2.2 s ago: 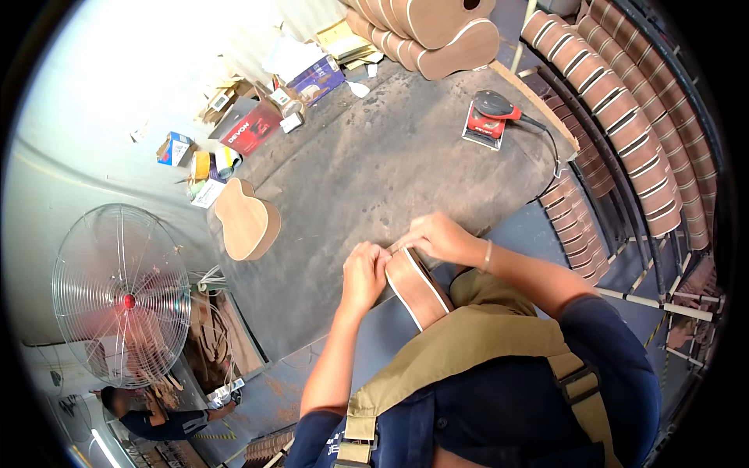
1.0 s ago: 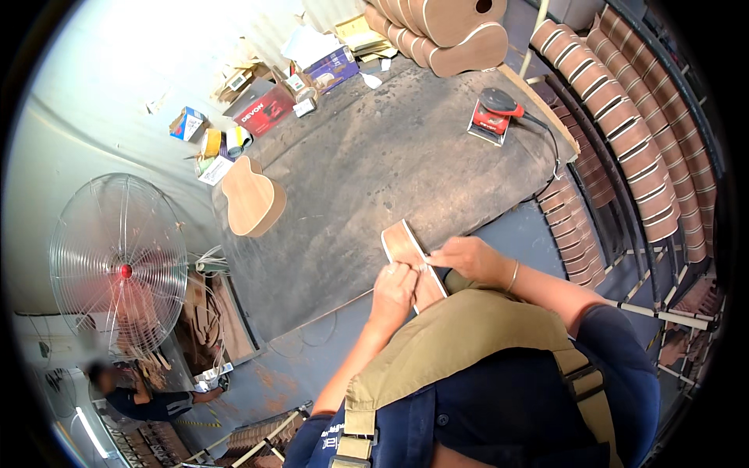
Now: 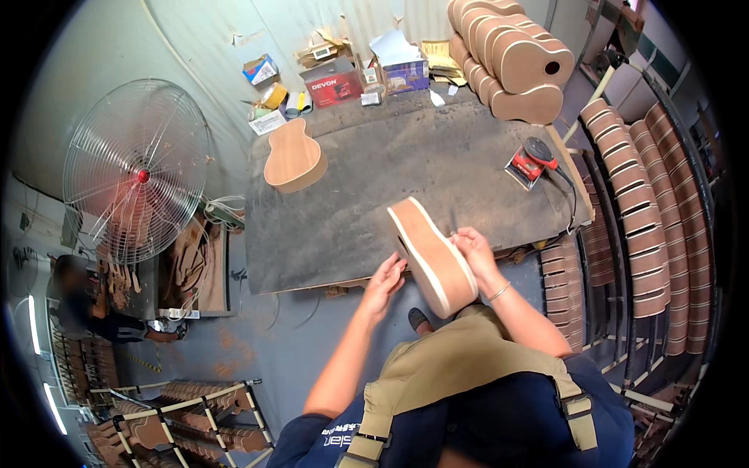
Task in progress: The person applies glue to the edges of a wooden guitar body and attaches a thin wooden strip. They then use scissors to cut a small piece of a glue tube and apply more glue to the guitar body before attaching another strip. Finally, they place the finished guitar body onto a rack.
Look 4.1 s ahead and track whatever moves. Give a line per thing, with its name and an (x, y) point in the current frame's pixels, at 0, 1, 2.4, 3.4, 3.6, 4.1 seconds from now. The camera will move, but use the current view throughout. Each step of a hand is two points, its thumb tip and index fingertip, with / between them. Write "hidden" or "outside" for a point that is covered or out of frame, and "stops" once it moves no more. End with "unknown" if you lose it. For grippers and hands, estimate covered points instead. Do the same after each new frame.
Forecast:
thin metal scraper blade: (452, 238) (413, 208) (415, 256) (420, 214) (424, 232) (433, 262)
left hand: (397, 267)/(397, 255) (406, 233)/(382, 223) (401, 263)/(408, 259) (410, 222)/(412, 220) (410, 237)/(411, 235) (420, 274)/(425, 269)
right hand: (455, 236)/(454, 234) (431, 210)/(432, 208) (437, 258)/(428, 255) (435, 216)/(423, 213) (443, 230)/(428, 224) (454, 271)/(438, 264)

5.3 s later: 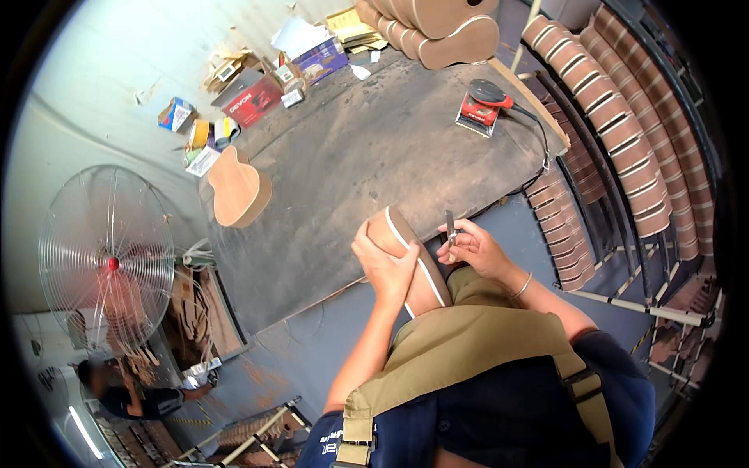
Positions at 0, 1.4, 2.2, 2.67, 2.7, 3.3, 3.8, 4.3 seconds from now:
wooden guitar body with white binding: (410, 263) (389, 219) (385, 219) (379, 205) (378, 204) (400, 211) (398, 207) (401, 204)
thin metal scraper blade: (451, 230) (355, 177) hidden hidden hidden (396, 165) (439, 200) (415, 227)
left hand: (409, 242)/(363, 226) (352, 194)/(333, 186) (345, 188)/(328, 179) (352, 203)/(325, 200) (356, 210)/(328, 209) (406, 231)/(368, 224) (404, 222)/(371, 216) (404, 217)/(371, 213)
right hand: (451, 243)/(445, 235) (359, 179)/(354, 180) (419, 253)/(417, 248) (425, 216)/(419, 211) (427, 201)/(420, 198) (400, 170)/(395, 170) (438, 200)/(436, 194) (418, 231)/(414, 225)

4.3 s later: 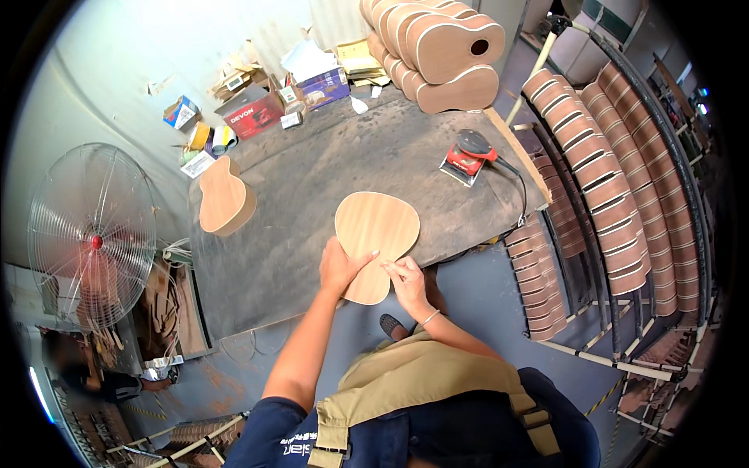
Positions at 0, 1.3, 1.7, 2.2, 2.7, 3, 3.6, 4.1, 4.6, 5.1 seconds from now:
wooden guitar body with white binding: (374, 240) (379, 253) (391, 252) (391, 251) (387, 253) (392, 252) (390, 252) (384, 242) stops
thin metal scraper blade: (385, 264) (441, 223) (348, 203) (378, 221) (434, 248) (415, 217) (433, 238) (418, 202) (400, 264) (401, 308)
left hand: (375, 253)/(345, 245) (344, 225)/(328, 210) (363, 234)/(339, 218) (362, 233)/(338, 218) (358, 227)/(334, 215) (360, 258)/(347, 230) (371, 264)/(371, 237) (375, 257)/(365, 231) (378, 256)/(367, 230) (362, 260)/(339, 243)
right hand: (387, 269)/(384, 262) (446, 225)/(441, 224) (358, 200)/(351, 202) (385, 223)/(376, 224) (439, 251)/(432, 245) (418, 219)/(412, 218) (434, 241)/(429, 236) (422, 207)/(418, 203) (407, 270)/(403, 264) (405, 313)/(400, 309)

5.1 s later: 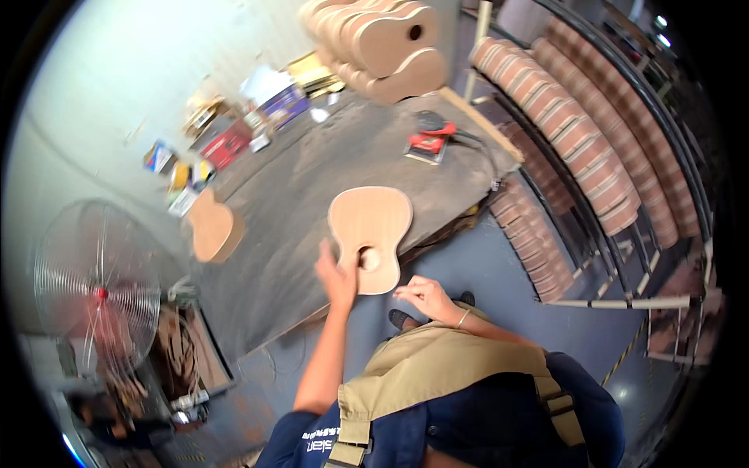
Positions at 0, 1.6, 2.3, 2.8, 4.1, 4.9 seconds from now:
wooden guitar body with white binding: (370, 234) (644, 223) (626, 232) stops
pale wooden guitar body with white binding: (215, 227) (215, 227) (215, 227) (215, 227) (283, 259) (314, 287)
thin metal scraper blade: (397, 294) hidden hidden (418, 239) (322, 238) (337, 258)
left hand: (350, 257)/(325, 246) (624, 245)/(621, 219) (294, 277)/(276, 281) (214, 259)/(240, 268) (305, 266)/(266, 262) (333, 294)/(293, 285)
right hand: (401, 298)/(396, 295) (555, 339)/(555, 338) (466, 270)/(473, 255) (422, 238)/(420, 237) (311, 253)/(315, 250) (332, 264)/(336, 274)

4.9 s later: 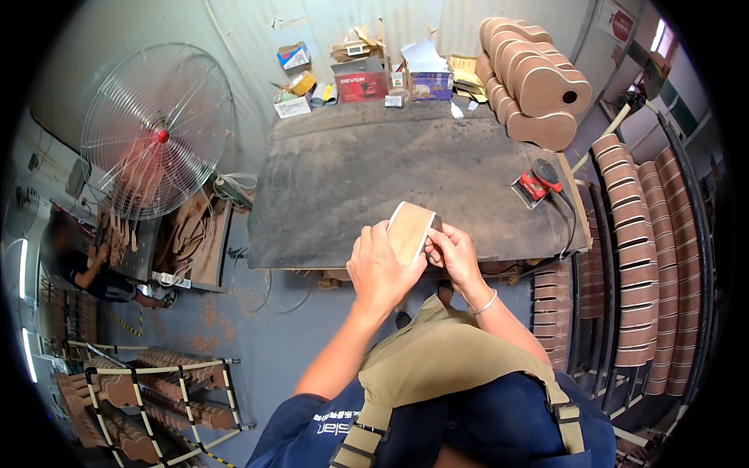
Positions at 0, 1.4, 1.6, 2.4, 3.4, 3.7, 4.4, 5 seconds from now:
pale wooden guitar body with white binding: (406, 239) (440, 238) (440, 237) (441, 232) (440, 234) (443, 231) (440, 235) (438, 228)
thin metal scraper blade: (437, 227) (433, 203) (440, 198) (455, 212) (453, 211) (455, 214) (455, 211) (460, 203)
left hand: (419, 253)/(388, 226) (423, 199)/(426, 191) (424, 204)/(429, 197) (424, 223)/(446, 219) (420, 223)/(443, 220) (423, 223)/(445, 220) (421, 220)/(445, 215) (443, 266)/(434, 225)
right hand: (430, 229)/(426, 240) (443, 207)/(440, 204) (447, 202)/(446, 199) (459, 216)/(457, 214) (459, 217)/(457, 214) (459, 219)/(458, 217) (459, 217)/(459, 214) (465, 208)/(465, 206)

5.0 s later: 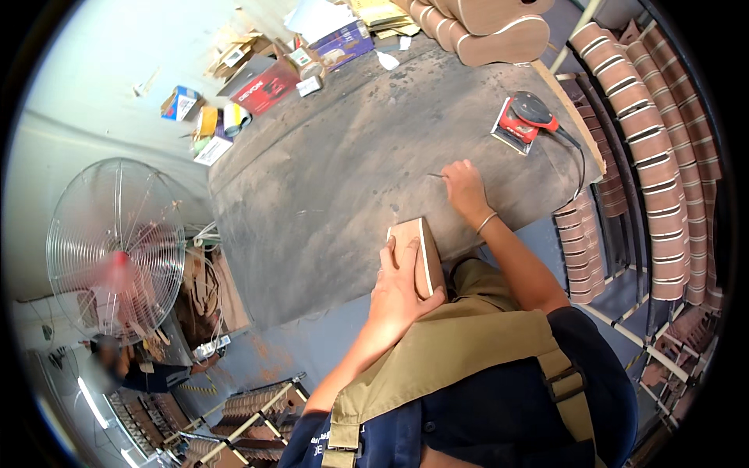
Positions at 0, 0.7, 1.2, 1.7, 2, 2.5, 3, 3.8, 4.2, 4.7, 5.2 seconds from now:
pale wooden guitar body with white binding: (417, 260) (390, 276) (386, 266) (394, 246) (389, 233) stops
left hand: (438, 292)/(412, 243) (366, 288)/(356, 262) (348, 250)/(347, 235) (373, 221)/(367, 204) (375, 214)/(368, 189) stops
right hand: (445, 178)/(445, 175) (444, 174)/(445, 170) (446, 175)/(447, 169) (407, 202)/(401, 183) (391, 201)/(382, 183) (387, 201)/(378, 186) (386, 202)/(383, 185) (385, 201)/(389, 184) (382, 200)/(380, 182) (384, 200)/(376, 186) (383, 200)/(379, 180)

